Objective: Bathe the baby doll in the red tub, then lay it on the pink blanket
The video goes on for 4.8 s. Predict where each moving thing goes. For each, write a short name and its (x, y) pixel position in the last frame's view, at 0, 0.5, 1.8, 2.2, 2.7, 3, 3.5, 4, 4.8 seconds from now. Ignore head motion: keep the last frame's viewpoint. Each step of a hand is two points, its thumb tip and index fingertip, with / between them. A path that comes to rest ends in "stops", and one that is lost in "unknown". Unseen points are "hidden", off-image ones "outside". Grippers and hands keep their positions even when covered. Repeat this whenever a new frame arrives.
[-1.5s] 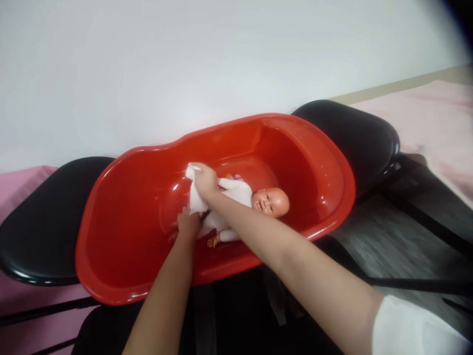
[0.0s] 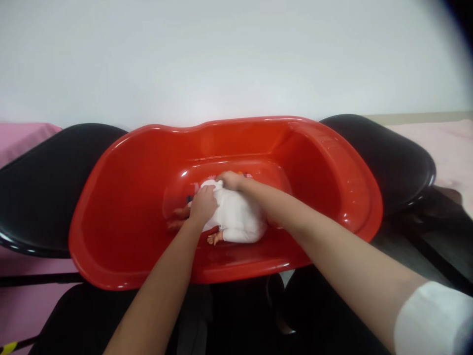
baby doll in white: (233, 212) (232, 213) (235, 201) stops
white washcloth: hidden hidden (463, 328) outside outside outside (330, 312) (283, 263) (279, 264)
left hand: (211, 197)/(216, 187) (210, 197)/(215, 190) (199, 195)/(198, 184) outside/(291, 337) unknown

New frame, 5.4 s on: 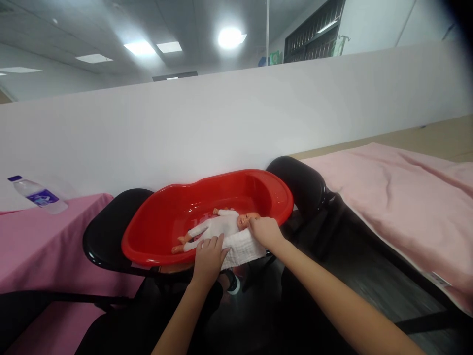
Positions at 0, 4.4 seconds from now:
baby doll in white: (222, 225) outside
left hand: (227, 248)/(223, 235) (462, 216)/(438, 193)

